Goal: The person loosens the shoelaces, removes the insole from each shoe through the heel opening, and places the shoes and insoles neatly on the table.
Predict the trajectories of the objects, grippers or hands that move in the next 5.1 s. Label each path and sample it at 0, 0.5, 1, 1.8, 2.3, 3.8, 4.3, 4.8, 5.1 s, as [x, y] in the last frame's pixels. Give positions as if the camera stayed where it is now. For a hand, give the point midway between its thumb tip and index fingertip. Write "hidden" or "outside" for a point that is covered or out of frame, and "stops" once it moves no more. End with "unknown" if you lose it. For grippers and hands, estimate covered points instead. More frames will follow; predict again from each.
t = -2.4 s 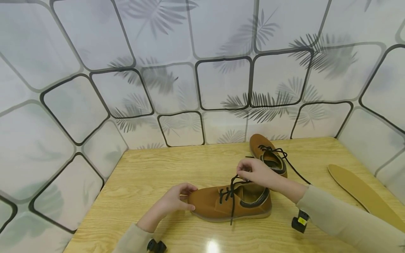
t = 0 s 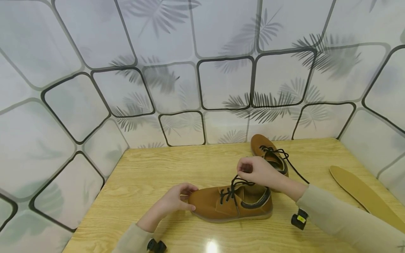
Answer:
right hand: [237, 174] [234, 177] [231, 183] [234, 177] [238, 170] [241, 165] [246, 175] [245, 183] [244, 185]

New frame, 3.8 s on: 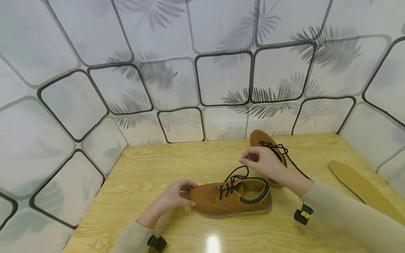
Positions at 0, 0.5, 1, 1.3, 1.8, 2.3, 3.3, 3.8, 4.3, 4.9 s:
right hand: [241, 161] [245, 171] [244, 179] [243, 182] [243, 183] [243, 185] [246, 191] [247, 192] stops

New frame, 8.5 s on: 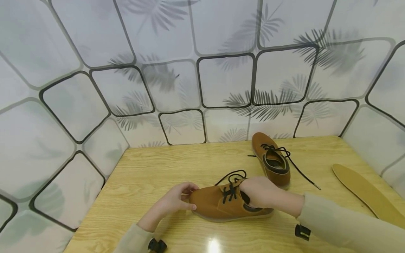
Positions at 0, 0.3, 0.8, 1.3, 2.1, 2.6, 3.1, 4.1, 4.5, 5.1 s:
right hand: [249, 200] [251, 200] [252, 198] [245, 198] [250, 192] [251, 190] [256, 187] [253, 187] [250, 188] [249, 185]

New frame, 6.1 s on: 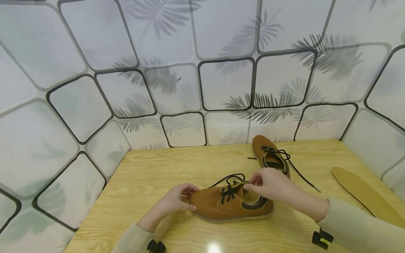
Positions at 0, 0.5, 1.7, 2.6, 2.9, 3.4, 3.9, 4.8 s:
tan insole: [251, 194] [252, 193] [253, 191] [254, 190] [254, 189] [256, 192] [256, 191] [260, 189]
right hand: [248, 189] [252, 188] [254, 182] [257, 179] [258, 178] [257, 185] [258, 182] [268, 177]

